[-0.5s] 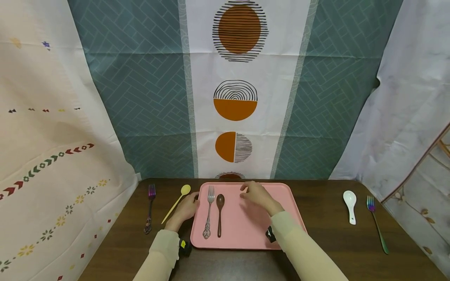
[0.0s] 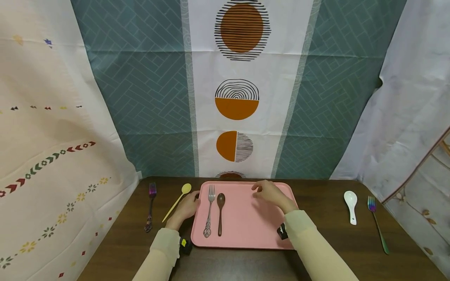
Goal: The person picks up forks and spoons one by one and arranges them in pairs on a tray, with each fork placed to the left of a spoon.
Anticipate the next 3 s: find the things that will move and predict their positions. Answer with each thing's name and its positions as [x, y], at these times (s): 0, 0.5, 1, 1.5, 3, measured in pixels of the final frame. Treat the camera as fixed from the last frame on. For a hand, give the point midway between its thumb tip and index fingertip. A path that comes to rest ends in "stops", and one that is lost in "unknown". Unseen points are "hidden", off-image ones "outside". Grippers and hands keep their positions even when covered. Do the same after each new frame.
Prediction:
right hand: [251, 193] [258, 191] [268, 186] [276, 183] [315, 180]

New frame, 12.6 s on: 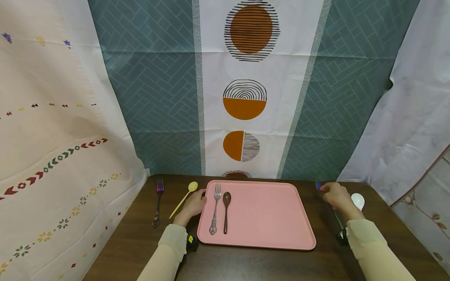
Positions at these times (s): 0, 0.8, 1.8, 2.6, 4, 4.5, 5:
iridescent fork with plain green handle: [333, 208] [319, 206] [301, 206] [285, 203] [263, 208] [257, 209] [250, 211]
right hand: [323, 194] [308, 192] [289, 191] [275, 190] [253, 199] [248, 202] [249, 201]

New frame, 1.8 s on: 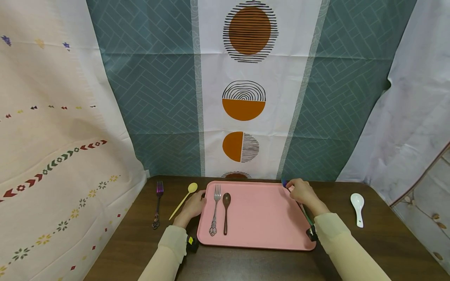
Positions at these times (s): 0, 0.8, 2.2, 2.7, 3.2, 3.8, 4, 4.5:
iridescent fork with plain green handle: [300, 206] [285, 203] [263, 209] [257, 210] [250, 212] [245, 212] stops
right hand: [288, 191] [274, 191] [252, 200] [247, 202] [248, 202] [243, 202] stops

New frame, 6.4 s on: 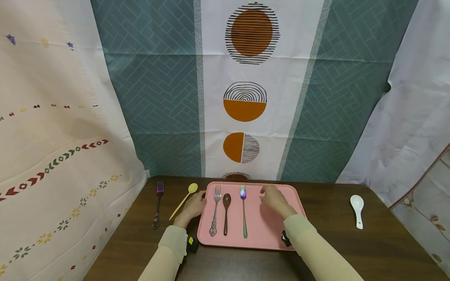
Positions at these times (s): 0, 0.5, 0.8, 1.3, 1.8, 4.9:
right hand: [260, 196] [275, 192] [283, 191] [294, 191] [309, 192] [359, 213]

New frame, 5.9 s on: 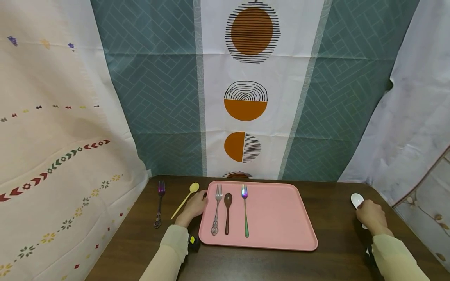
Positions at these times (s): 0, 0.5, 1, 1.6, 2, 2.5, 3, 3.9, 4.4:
white ceramic soup spoon: [361, 209] [354, 205] [343, 199] [329, 193] [321, 191] [311, 189] [302, 186] [291, 191] [282, 191]

